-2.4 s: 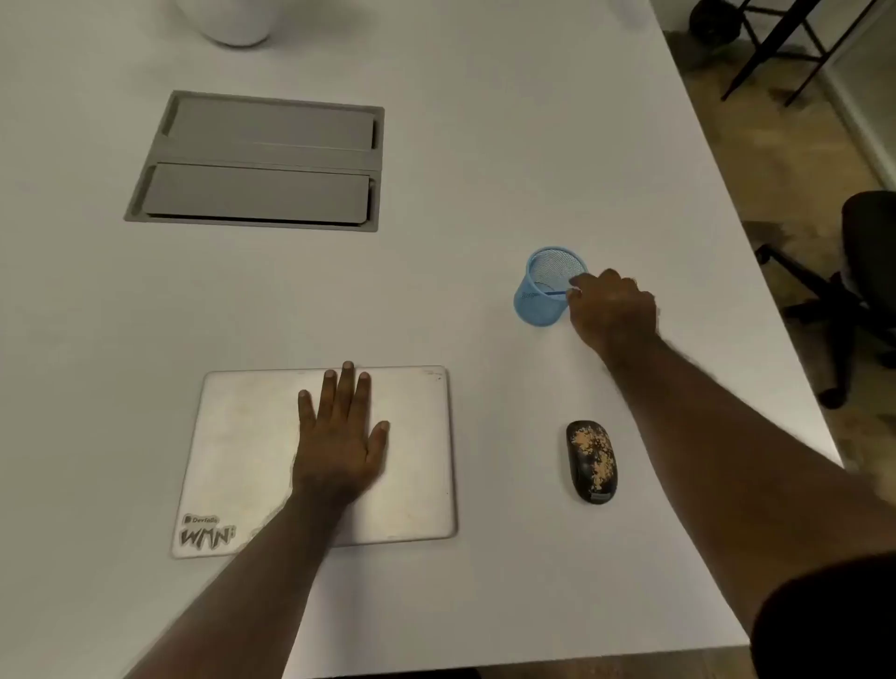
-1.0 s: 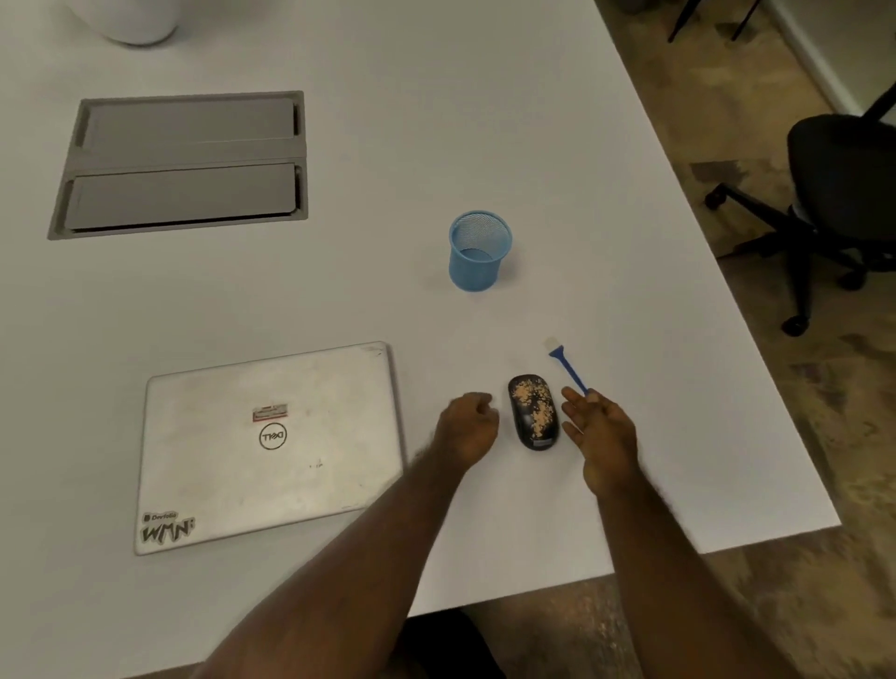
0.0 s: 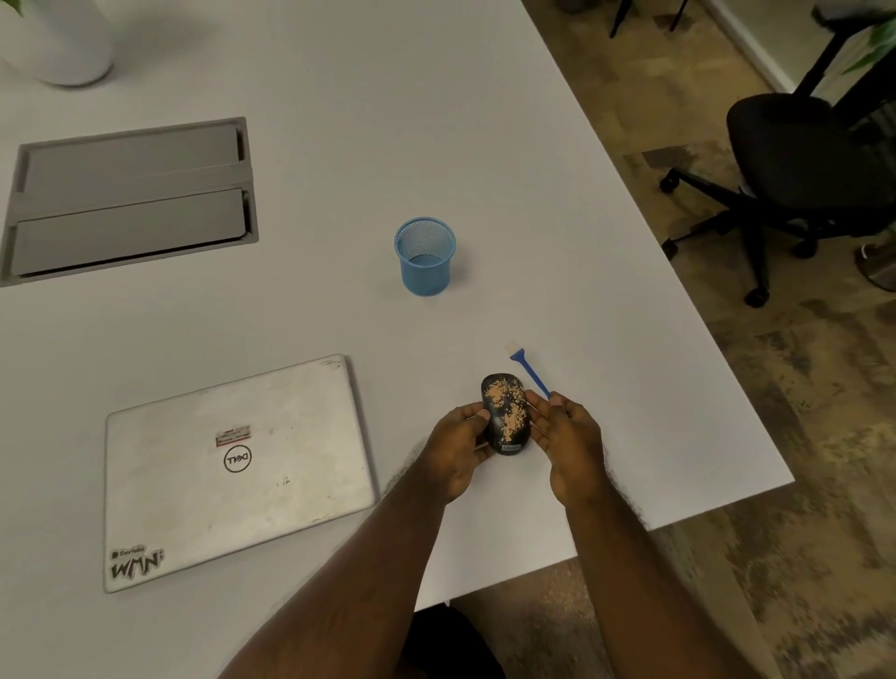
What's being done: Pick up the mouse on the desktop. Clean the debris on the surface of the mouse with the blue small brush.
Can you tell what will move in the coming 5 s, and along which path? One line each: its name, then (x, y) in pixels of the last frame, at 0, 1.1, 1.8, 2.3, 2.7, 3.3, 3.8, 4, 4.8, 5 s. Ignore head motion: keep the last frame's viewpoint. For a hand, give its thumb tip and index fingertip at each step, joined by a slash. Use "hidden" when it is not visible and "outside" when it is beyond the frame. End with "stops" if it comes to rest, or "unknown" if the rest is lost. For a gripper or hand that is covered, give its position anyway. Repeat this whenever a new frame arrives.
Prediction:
small blue brush: (533, 375) outside outside outside outside outside outside outside outside outside
black computer mouse: (505, 413) (528, 591) outside outside outside outside outside outside outside outside
left hand: (484, 418)/(497, 410) (502, 573)/(545, 580) outside outside outside outside outside outside outside outside
right hand: (553, 400)/(541, 396) outside outside outside outside outside outside outside outside outside

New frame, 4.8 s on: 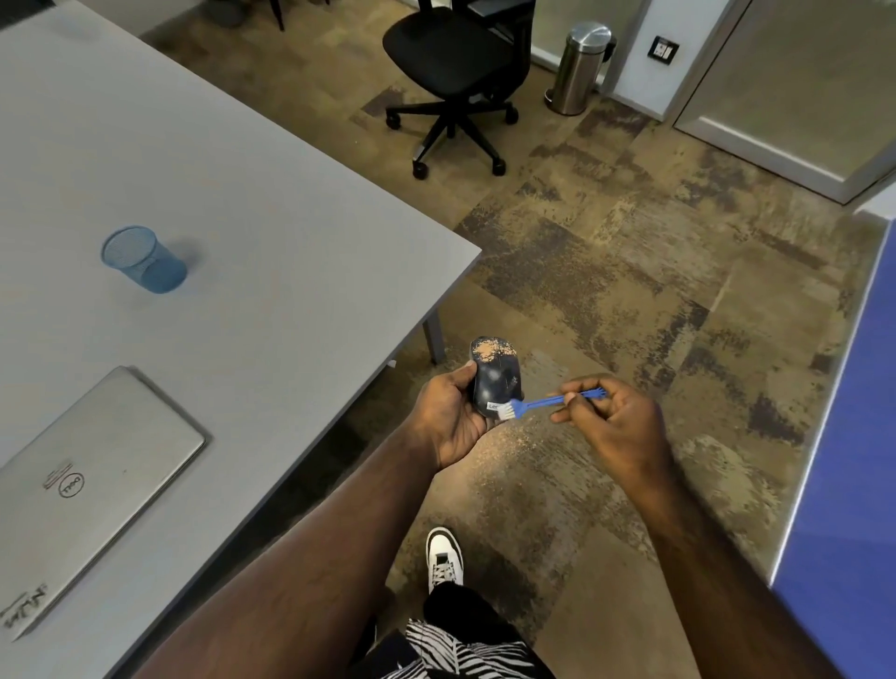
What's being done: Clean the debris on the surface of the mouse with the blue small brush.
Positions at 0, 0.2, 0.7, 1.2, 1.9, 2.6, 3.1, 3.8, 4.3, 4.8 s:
small blue brush: (552, 400) (554, 401) (563, 385) (579, 382) (559, 384) (540, 409) (571, 367) (561, 359) (579, 352) (581, 349)
right hand: (568, 396)/(561, 383) (573, 395)/(566, 384) (585, 382)/(579, 371) (593, 382)/(588, 374) (581, 376)/(573, 366) (559, 396)/(547, 384) (590, 362)/(584, 351) (583, 350)/(577, 344) (601, 346)/(593, 341) (602, 341)/(595, 334)

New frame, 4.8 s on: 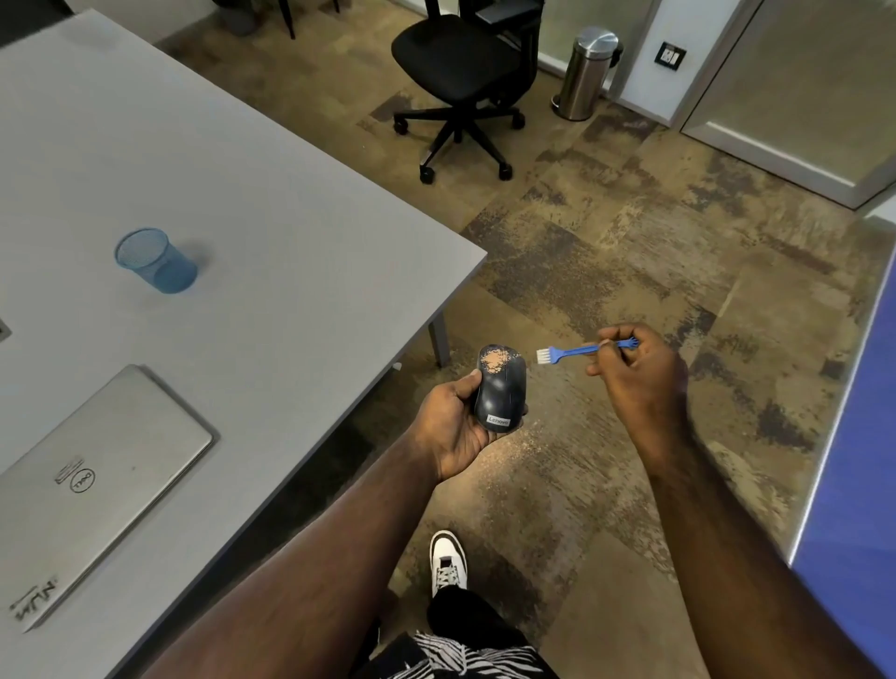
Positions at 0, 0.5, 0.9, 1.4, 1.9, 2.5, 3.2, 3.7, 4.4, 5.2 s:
small blue brush: (585, 350) (562, 354) (579, 342) (573, 340) (566, 354) (571, 342) (541, 360) (558, 333) (566, 349) (564, 350)
right hand: (607, 342)/(599, 335) (584, 343)/(577, 339) (600, 333)/(593, 325) (594, 331)/(587, 325) (586, 344)/(580, 341) (587, 332)/(581, 330) (560, 344)/(554, 343) (577, 324)/(567, 322) (584, 346)/(570, 341) (584, 343)/(570, 339)

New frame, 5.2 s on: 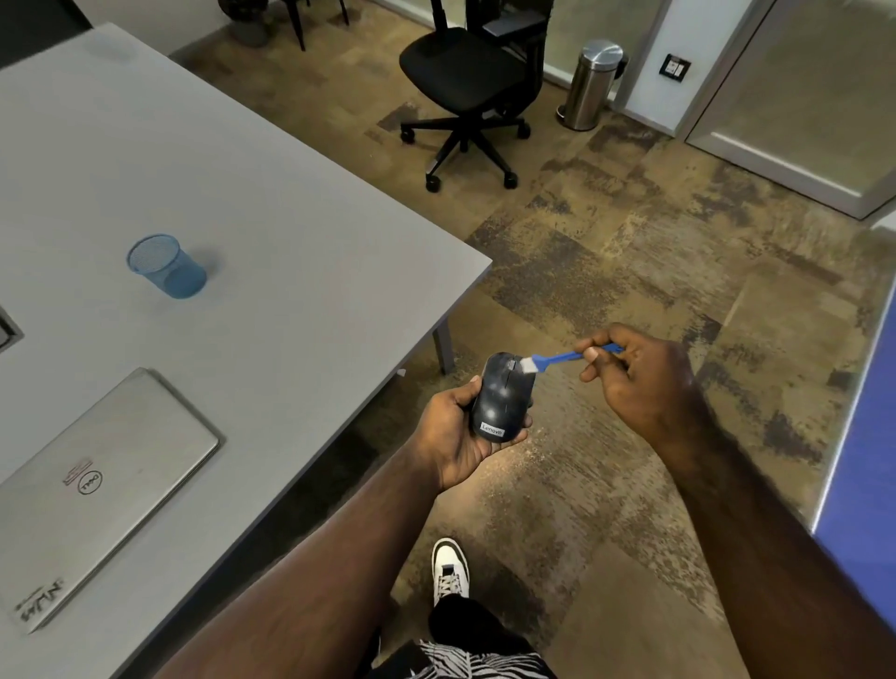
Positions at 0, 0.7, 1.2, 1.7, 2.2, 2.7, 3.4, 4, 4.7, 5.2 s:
small blue brush: (568, 357) (563, 363) (574, 367) (552, 368) (556, 367) (558, 361) (541, 378) (542, 374) (545, 372) (561, 351)
left hand: (478, 384)/(522, 392) (474, 378)/(520, 385) (471, 380)/(516, 386) (479, 382)/(518, 389) (488, 385)/(513, 382) (491, 389)/(520, 382) (491, 392)/(515, 372) (493, 396)/(511, 372) (479, 384)/(504, 368) (470, 388)/(504, 380)
right hand: (588, 350)/(574, 346) (586, 358)/(571, 352) (598, 356)/(582, 349) (575, 355)/(559, 351) (578, 353)/(564, 348) (580, 349)/(568, 343) (566, 367)/(551, 364) (564, 362)/(550, 357) (570, 365)/(553, 358) (585, 350)/(571, 341)

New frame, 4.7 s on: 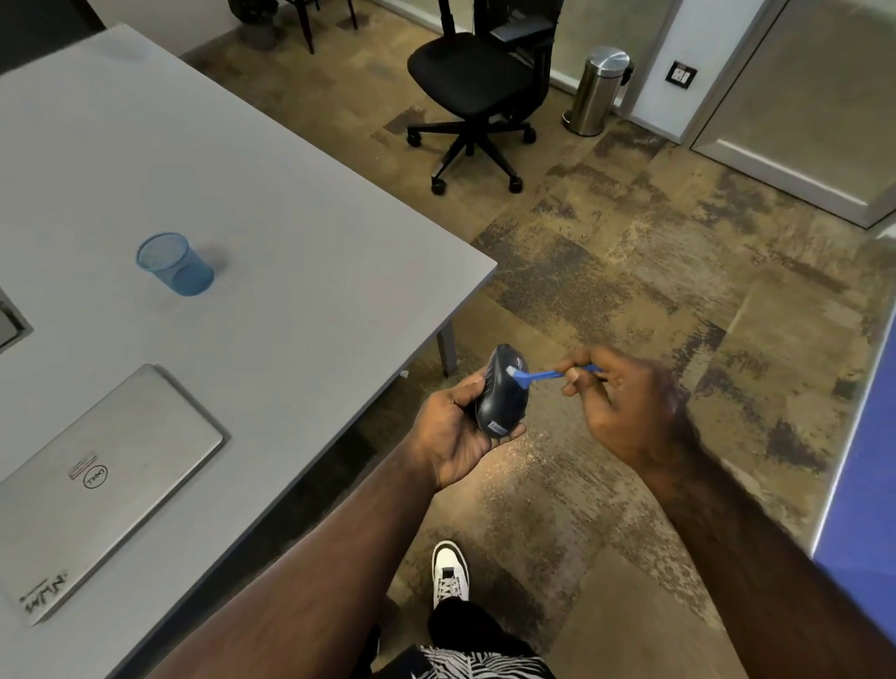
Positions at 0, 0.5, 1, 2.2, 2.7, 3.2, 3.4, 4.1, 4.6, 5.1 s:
small blue brush: (550, 374) (566, 353) (542, 373) (552, 353) (545, 386) (550, 360) (503, 425) (508, 404) (535, 360) (494, 367)
black computer mouse: (503, 392) (499, 394) (493, 397) (496, 399) (487, 393) (488, 395) (488, 392) (486, 390) (487, 394) (470, 387)
left hand: (484, 385)/(509, 370) (476, 388)/(509, 382) (471, 392)/(507, 388) (476, 390)/(513, 391) (465, 388)/(511, 389) (465, 392)/(512, 389) (464, 391)/(507, 388) (463, 384)/(496, 382) (467, 389)/(494, 380) (450, 381)/(479, 373)
right hand: (575, 367)/(559, 360) (590, 352)/(577, 343) (570, 366)/(554, 359) (578, 349)/(563, 340) (575, 373)/(559, 367) (581, 360)/(566, 349) (535, 412)/(515, 409) (538, 402)/(520, 393) (567, 366)/(550, 353) (534, 370)/(513, 358)

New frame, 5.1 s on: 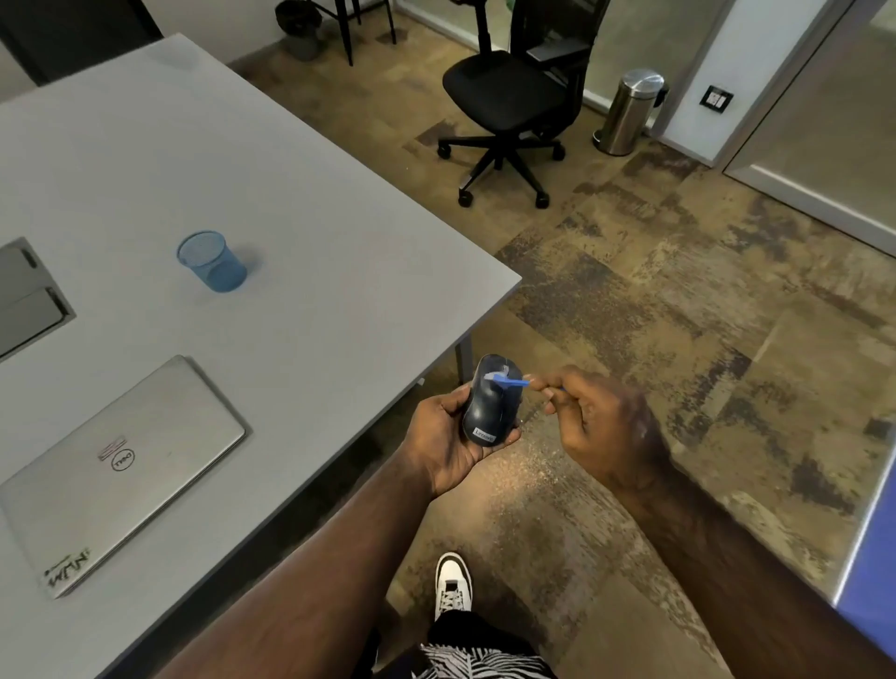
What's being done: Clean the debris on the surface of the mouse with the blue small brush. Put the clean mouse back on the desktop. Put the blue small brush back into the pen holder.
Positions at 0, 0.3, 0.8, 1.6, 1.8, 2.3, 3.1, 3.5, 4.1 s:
small blue brush: (518, 382) (553, 371) (410, 280) (372, 383) (367, 383) (323, 331) (311, 324) (311, 302) (208, 243)
black computer mouse: (491, 400) (472, 387) (345, 354) (290, 373) (287, 369) (292, 352) (294, 343) stops
left hand: (473, 393)/(500, 386) (447, 379)/(483, 376) (335, 356)/(346, 353) (283, 377)/(292, 374) (280, 372)/(290, 368) (283, 354)/(289, 353) (286, 342)/(278, 351) (245, 348)/(244, 341) (150, 409)/(131, 400)
right hand: (558, 388)/(537, 374) (568, 365)/(559, 359) (432, 298)/(431, 288) (373, 388)/(364, 363) (376, 375)/(368, 373) (331, 331)/(327, 340) (321, 324)/(316, 335) (317, 301)/(319, 306) (220, 236)/(219, 236)

